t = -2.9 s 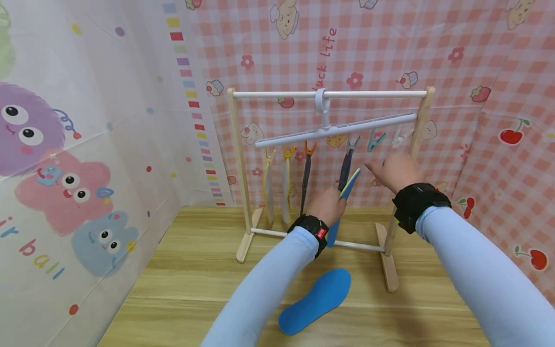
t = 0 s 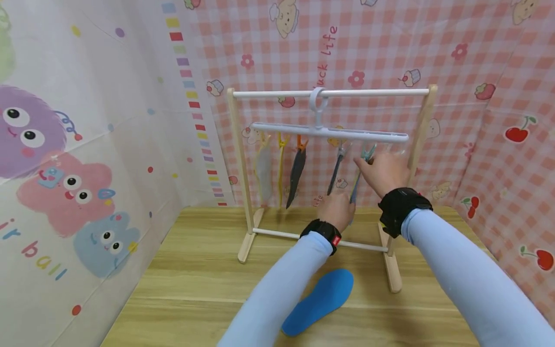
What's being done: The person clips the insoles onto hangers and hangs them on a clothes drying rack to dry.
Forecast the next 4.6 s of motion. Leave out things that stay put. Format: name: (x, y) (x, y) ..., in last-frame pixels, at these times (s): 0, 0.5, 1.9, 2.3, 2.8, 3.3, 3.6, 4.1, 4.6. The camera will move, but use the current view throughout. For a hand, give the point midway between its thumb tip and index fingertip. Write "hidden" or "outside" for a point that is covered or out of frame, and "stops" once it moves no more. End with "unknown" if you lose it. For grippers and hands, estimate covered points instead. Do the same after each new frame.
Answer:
blue insole with yellow edge: (356, 187) (349, 172) stops
blue insole with yellow edge: (320, 302) (320, 302) (329, 301) (328, 303) (327, 307) (327, 294) (333, 273) (344, 226) (352, 197)
left hand: (346, 205) (331, 237) (325, 281) (326, 284) (328, 281) (329, 265) (337, 246) (346, 209) (349, 201)
right hand: (357, 168) (353, 193) (349, 271) (349, 271) (356, 265) (361, 251) (368, 221) (376, 155) (367, 132)

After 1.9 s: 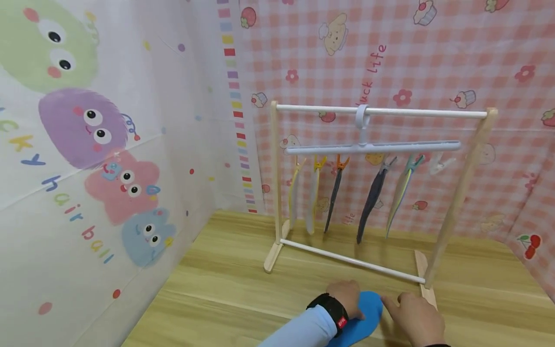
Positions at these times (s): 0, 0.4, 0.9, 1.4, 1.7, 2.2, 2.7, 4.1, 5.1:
blue insole with yellow edge: (359, 325) (358, 327) (357, 330) (359, 317) (366, 294) (381, 246) (391, 216) (393, 211) hidden
pale blue hanger with clips: (369, 148) (369, 148) (369, 148) (369, 148) (369, 148) (369, 148) (361, 148) (357, 147) hidden
left hand: (354, 302) (355, 305) (358, 302) (361, 286) (370, 267) (382, 229) (386, 220) (387, 219) unknown
right hand: (382, 295) (382, 294) (390, 290) (397, 275) (408, 243) (420, 175) (410, 150) (416, 155) unknown

